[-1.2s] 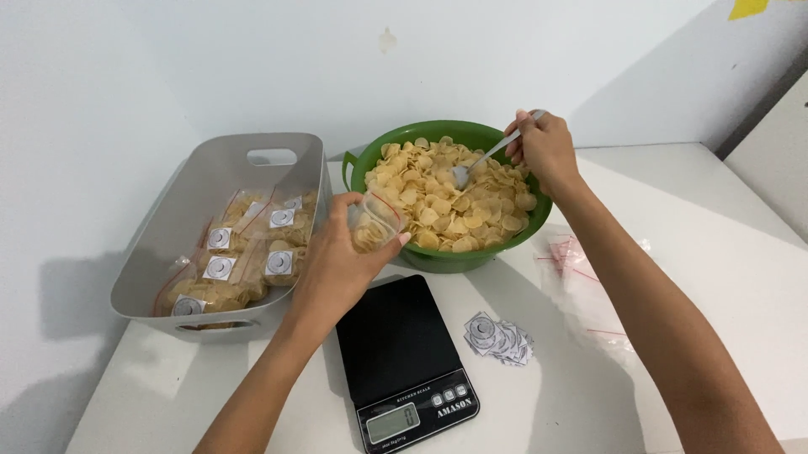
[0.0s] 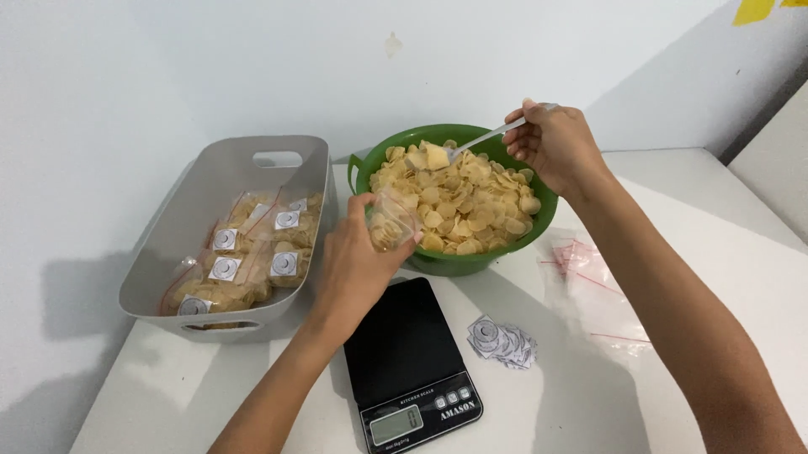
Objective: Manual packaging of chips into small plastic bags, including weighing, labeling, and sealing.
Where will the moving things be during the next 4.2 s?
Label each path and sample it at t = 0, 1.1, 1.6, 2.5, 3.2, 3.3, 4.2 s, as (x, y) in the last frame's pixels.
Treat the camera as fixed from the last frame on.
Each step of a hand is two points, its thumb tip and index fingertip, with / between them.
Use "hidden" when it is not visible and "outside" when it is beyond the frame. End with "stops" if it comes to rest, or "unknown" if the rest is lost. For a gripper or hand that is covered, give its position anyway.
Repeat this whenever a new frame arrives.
metal spoon: (486, 136) (479, 184) (470, 210) (467, 220) stops
small clear zip bag of chips: (391, 222) (371, 225) (362, 250) (382, 283) (392, 334) stops
left hand: (420, 238)/(373, 203) (414, 236)/(357, 200) (380, 272)/(345, 229) (398, 310)/(370, 262) (387, 326)/(365, 303) (391, 330)/(362, 304) (337, 313)/(328, 307)
right hand: (526, 103)/(504, 119) (490, 195)/(479, 196) (490, 245)/(471, 220) (398, 281)/(390, 266) (396, 313)/(399, 296) (396, 316)/(404, 297) (448, 299)/(445, 304)

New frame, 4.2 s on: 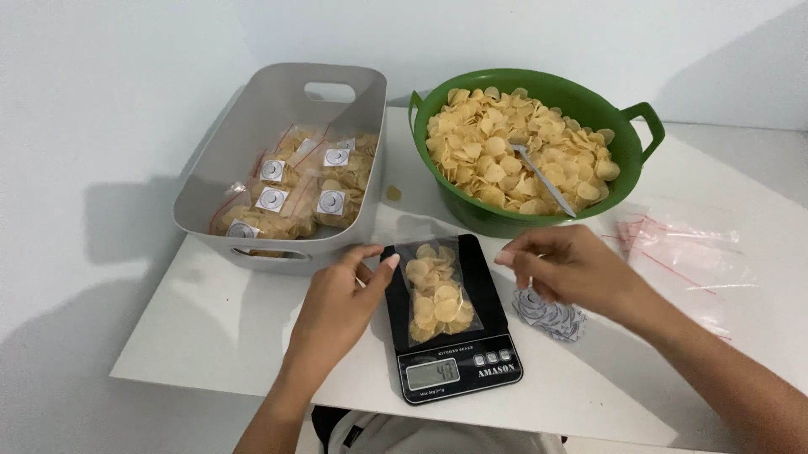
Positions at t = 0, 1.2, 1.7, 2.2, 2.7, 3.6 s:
small clear zip bag of chips: (436, 291) (436, 291) (436, 291) (440, 289) (457, 239) (472, 235)
left hand: (390, 258)/(376, 252) (399, 249)/(390, 248) (394, 240)/(393, 252) (406, 240)/(413, 259) (429, 197)/(440, 213) (437, 209)/(460, 218)
right hand: (509, 260)/(501, 265) (519, 271)/(512, 276) (518, 274)/(509, 278) (503, 269)/(490, 258) (519, 197)/(470, 207) (491, 198)/(483, 180)

